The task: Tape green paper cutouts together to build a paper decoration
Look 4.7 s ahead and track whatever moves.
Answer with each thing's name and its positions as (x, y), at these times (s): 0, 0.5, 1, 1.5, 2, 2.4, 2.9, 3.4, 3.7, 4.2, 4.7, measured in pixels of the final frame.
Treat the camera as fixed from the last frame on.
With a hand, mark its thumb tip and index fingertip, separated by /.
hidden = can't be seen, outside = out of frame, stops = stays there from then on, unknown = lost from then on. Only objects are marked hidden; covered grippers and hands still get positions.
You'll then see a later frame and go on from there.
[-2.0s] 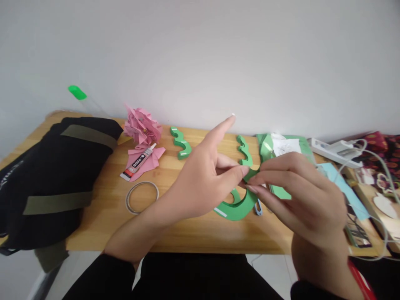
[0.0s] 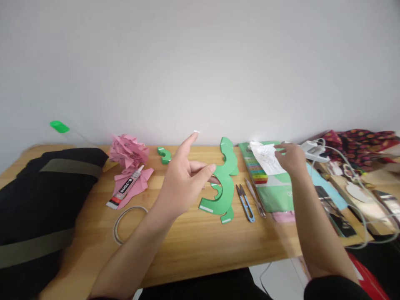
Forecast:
green wavy paper cutout: (226, 178) (228, 179) (230, 180) (238, 148) (249, 133) (256, 139) (255, 139) (257, 139) (256, 138) (256, 139) (251, 139)
thin white tape strip: (196, 132) (198, 132) (201, 131) (194, 126) (184, 118) (199, 122) (207, 125) (205, 125) (203, 124) (202, 123) (192, 122)
left hand: (216, 165)/(194, 133) (218, 169)/(198, 131) (220, 172)/(204, 132) (220, 165)/(194, 127) (212, 159)/(185, 119) (215, 165)/(197, 125) (219, 169)/(205, 127) (223, 170)/(206, 126) (224, 171)/(210, 127) (223, 171)/(204, 122) (214, 162)/(190, 126)
right hand: (274, 151)/(271, 151) (237, 203)/(225, 183) (254, 170)/(253, 158) (233, 169)/(236, 183) (225, 173)/(223, 178) (227, 176)/(226, 179) (230, 179)/(227, 174) (233, 179)/(232, 165) (235, 177)/(233, 171) (232, 176)/(228, 176) (231, 172)/(230, 182)

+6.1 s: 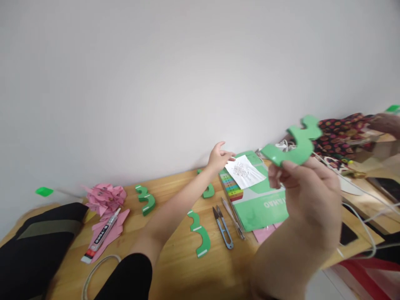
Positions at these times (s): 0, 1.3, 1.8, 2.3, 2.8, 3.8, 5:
green wavy paper cutout: (300, 143) (171, 258) (169, 253) (168, 265) (167, 253) (165, 253) hidden
green wavy paper cutout: (199, 232) (199, 229) (190, 241) (175, 256) (169, 250) stops
thin white tape strip: (223, 142) (168, 252) (152, 236) (158, 224) (157, 251) (160, 250) (151, 248)
left hand: (232, 152)/(226, 141) (175, 280)/(166, 255) (164, 264)/(152, 236) (169, 253)/(157, 224) (169, 289)/(151, 253) (168, 285)/(155, 251) (167, 279)/(147, 248)
right hand: (281, 163)/(290, 179) (203, 235)/(205, 228) (192, 243)/(199, 243) (177, 267)/(185, 262) (170, 263)/(180, 259) (174, 261)/(180, 256) (177, 253)/(182, 250)

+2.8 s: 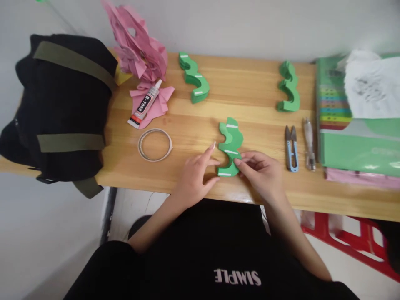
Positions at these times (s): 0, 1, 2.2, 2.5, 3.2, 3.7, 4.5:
thin white tape strip: (214, 144) (218, 145) (208, 139) (214, 138) stops
left hand: (219, 176)/(215, 143) (218, 172)/(219, 143) (220, 169)/(209, 136) (220, 165)/(216, 135) (219, 165)/(216, 134) stops
right hand: (233, 160)/(238, 160) (231, 159)/(236, 158) (233, 154)/(234, 153) (234, 153)/(234, 154) (230, 147)/(229, 151) stops

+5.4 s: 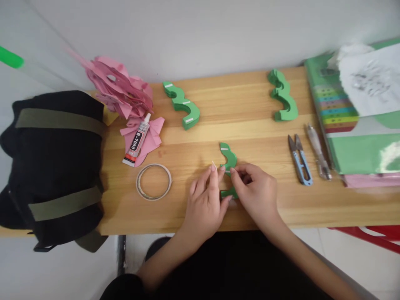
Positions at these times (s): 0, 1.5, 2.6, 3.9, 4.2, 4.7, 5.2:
green wavy paper cutout: (229, 167) (230, 169) (231, 170) (233, 182) (229, 172) (235, 197) (238, 214)
thin white tape strip: (213, 164) (218, 167) (215, 165) (214, 178) (211, 177) (206, 175) (217, 192)
left hand: (228, 193)/(219, 165) (227, 190)/(219, 168) (227, 191)/(219, 164) (225, 204)/(220, 183) (230, 192)/(225, 167) (230, 226)/(208, 173) (245, 243)/(217, 191)
right hand: (233, 170)/(231, 175) (228, 149)/(231, 154) (224, 148)/(231, 152) (223, 175)/(222, 144) (270, 161)/(257, 162) (247, 211)/(223, 198) (259, 227)/(246, 207)

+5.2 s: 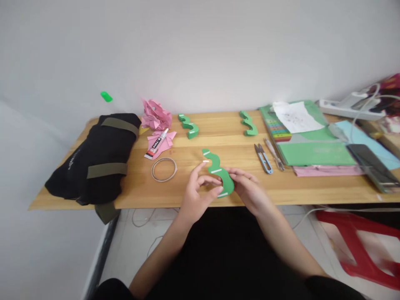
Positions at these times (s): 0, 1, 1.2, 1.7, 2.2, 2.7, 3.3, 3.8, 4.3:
thin white tape strip: (206, 161) (236, 169) (238, 164) (226, 167) (219, 158) (217, 161) stops
left hand: (222, 186)/(207, 162) (226, 191)/(220, 180) (221, 187)/(219, 183) (205, 181)/(215, 166) (211, 180)/(216, 174) (214, 179)/(218, 166) (216, 177)/(217, 162) (216, 177)/(216, 163) (211, 171)/(215, 163)
right hand: (229, 174)/(224, 172) (238, 166)/(240, 172) (240, 170)/(241, 169) (227, 177)/(227, 168) (219, 155)/(223, 163) (218, 159)/(220, 165) (218, 160)/(220, 165) (222, 160)/(229, 161) (224, 164)/(223, 162)

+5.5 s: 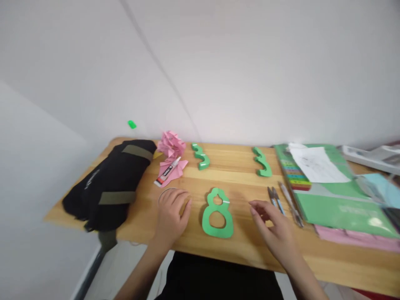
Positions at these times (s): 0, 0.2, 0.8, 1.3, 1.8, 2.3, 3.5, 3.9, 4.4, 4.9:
roll of double-sided tape: (169, 194) (172, 200) (209, 213) (233, 230) (243, 230) (252, 227) (175, 197) (176, 207) stops
blue thread snips: (276, 201) (276, 201) (278, 205) (277, 204) (283, 196) (284, 211) (263, 197) (239, 199) (243, 201) (247, 199)
left hand: (187, 198)/(190, 195) (167, 202)/(169, 200) (208, 228)/(203, 204) (239, 247)/(234, 228) (253, 234)/(247, 206) (260, 229)/(261, 201) (185, 200)/(187, 183) (220, 219)/(226, 207) (225, 211)/(226, 216) (229, 211)/(229, 214)
right hand: (254, 208)/(251, 206) (245, 212)/(242, 210) (273, 213)/(276, 207) (274, 218)/(283, 211) (285, 212)/(281, 210) (296, 226)/(283, 225) (264, 201)/(260, 212) (224, 212)/(230, 216) (230, 214)/(230, 215) (236, 208)/(232, 207)

